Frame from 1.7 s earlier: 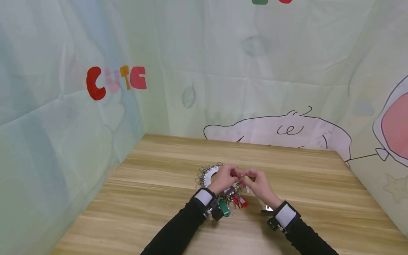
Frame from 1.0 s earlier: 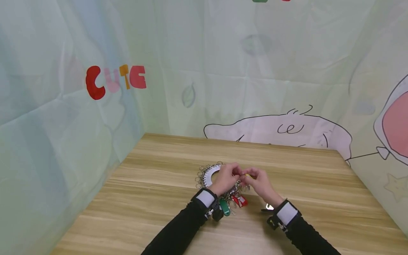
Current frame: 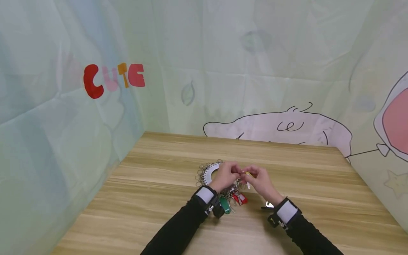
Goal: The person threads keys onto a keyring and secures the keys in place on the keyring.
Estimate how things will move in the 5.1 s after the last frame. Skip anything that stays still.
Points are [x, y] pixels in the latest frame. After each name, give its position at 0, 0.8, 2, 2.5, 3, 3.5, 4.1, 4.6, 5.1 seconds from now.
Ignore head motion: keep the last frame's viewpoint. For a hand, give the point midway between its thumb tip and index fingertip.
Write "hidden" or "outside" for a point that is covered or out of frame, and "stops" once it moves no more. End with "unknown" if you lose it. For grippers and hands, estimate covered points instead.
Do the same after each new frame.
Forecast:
key with yellow tag: [247, 178] [246, 181] [252, 172] [250, 177] [237, 196] [248, 195] stops
key with green tag: [270, 204] [270, 204] [270, 204] [270, 204] [270, 204] [274, 200] [276, 197] [266, 176] [259, 180]
left hand: [232, 173] [231, 172] [233, 173] [234, 174] [232, 182] [234, 181] [235, 183] [235, 180] [237, 176]
right hand: [234, 173] [234, 174] [245, 169] [241, 176] [247, 183] [262, 191] [260, 188] [254, 169] [243, 171]

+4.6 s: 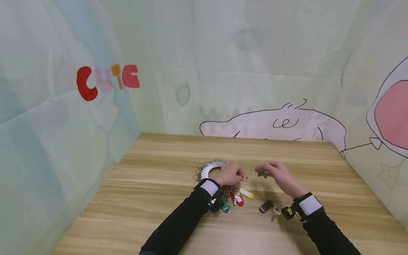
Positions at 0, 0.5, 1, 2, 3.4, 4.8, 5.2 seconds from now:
key with green tag: [262, 174] [256, 177] [247, 180] [249, 182] [248, 183] [245, 182] [249, 182]
right hand: [250, 166] [240, 169] [234, 174] stops

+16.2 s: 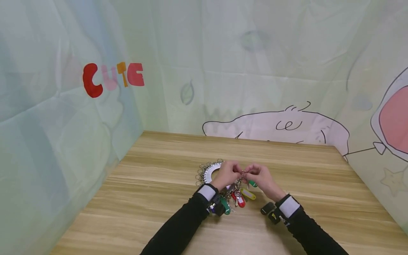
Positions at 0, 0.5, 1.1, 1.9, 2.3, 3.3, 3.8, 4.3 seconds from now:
key with black tag: [268, 209] [268, 209] [268, 209] [268, 209] [268, 209] [268, 206] [263, 191] [273, 176]
left hand: [232, 173] [233, 173] [234, 173] [231, 172] [236, 174] [238, 177] [238, 178] [240, 180]
right hand: [236, 173] [237, 173] [237, 173] [242, 173] [244, 175] [266, 201] [259, 184] [261, 165]

